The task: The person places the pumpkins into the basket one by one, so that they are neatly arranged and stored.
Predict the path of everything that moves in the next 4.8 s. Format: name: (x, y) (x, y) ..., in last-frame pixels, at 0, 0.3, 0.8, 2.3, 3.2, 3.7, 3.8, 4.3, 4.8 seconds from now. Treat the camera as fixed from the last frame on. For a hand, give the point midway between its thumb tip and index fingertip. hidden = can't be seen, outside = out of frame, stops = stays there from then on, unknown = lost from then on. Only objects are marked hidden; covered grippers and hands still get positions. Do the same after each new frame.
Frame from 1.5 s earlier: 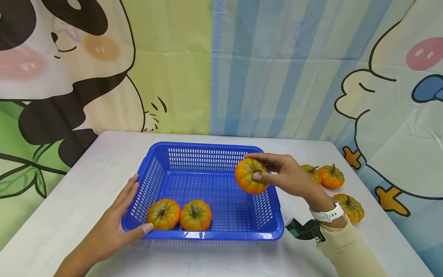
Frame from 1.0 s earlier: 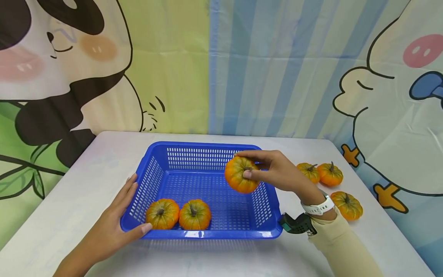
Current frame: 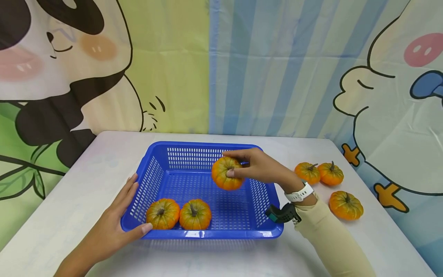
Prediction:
small orange pumpkin: (228, 174) (222, 174) (224, 178) (230, 204) (230, 214) stops
right hand: (223, 165) (217, 167) (217, 173) (222, 201) (225, 205) (223, 205) (223, 204) (220, 203) (224, 191)

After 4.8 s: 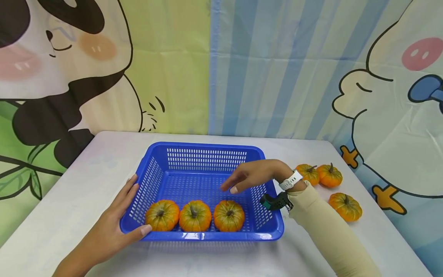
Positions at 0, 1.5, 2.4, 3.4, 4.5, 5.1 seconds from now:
right hand: (224, 193) (265, 165) (288, 162) (304, 164) (312, 158) (302, 162)

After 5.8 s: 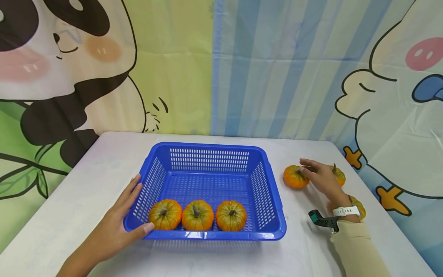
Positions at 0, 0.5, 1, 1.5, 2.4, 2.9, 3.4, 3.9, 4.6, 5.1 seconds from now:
small orange pumpkin: (296, 177) (292, 177) (289, 176) (287, 171) (285, 153) (273, 145) (254, 143) (234, 143) (210, 149) (192, 163)
right hand: (300, 164) (293, 170) (291, 169) (290, 163) (288, 146) (275, 138) (256, 135) (233, 134) (206, 141) (185, 156)

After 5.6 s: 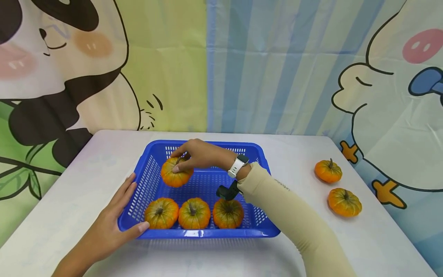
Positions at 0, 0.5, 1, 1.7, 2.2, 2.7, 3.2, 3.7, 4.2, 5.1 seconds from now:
small orange pumpkin: (176, 172) (177, 181) (173, 184) stops
right hand: (169, 166) (169, 176) (167, 179) (168, 179) (171, 180) (171, 174) (171, 166) (175, 155) (189, 147) (219, 155)

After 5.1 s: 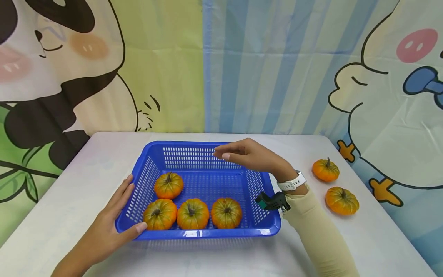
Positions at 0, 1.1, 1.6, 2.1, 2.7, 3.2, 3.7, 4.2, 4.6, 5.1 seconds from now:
small orange pumpkin: (342, 201) (342, 201) (342, 201) (342, 201) (342, 201) (342, 201) (342, 201) (340, 199) (337, 196) (334, 194)
right hand: (217, 155) (278, 165) (306, 168) (331, 166) (351, 174) (343, 186) (338, 192) (338, 190) (336, 188) (334, 185)

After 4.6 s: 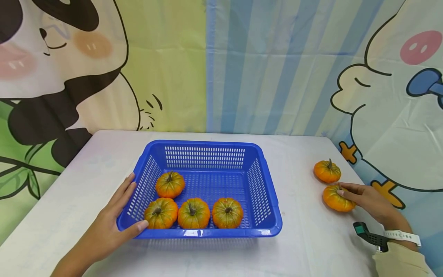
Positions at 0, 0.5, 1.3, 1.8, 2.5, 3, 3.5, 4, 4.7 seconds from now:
small orange pumpkin: (339, 198) (336, 195) (330, 183) (318, 176) (283, 161) (264, 161) (247, 154) (231, 155) (216, 162)
right hand: (338, 190) (336, 187) (330, 174) (318, 167) (281, 151) (261, 151) (246, 144) (226, 146) (209, 154)

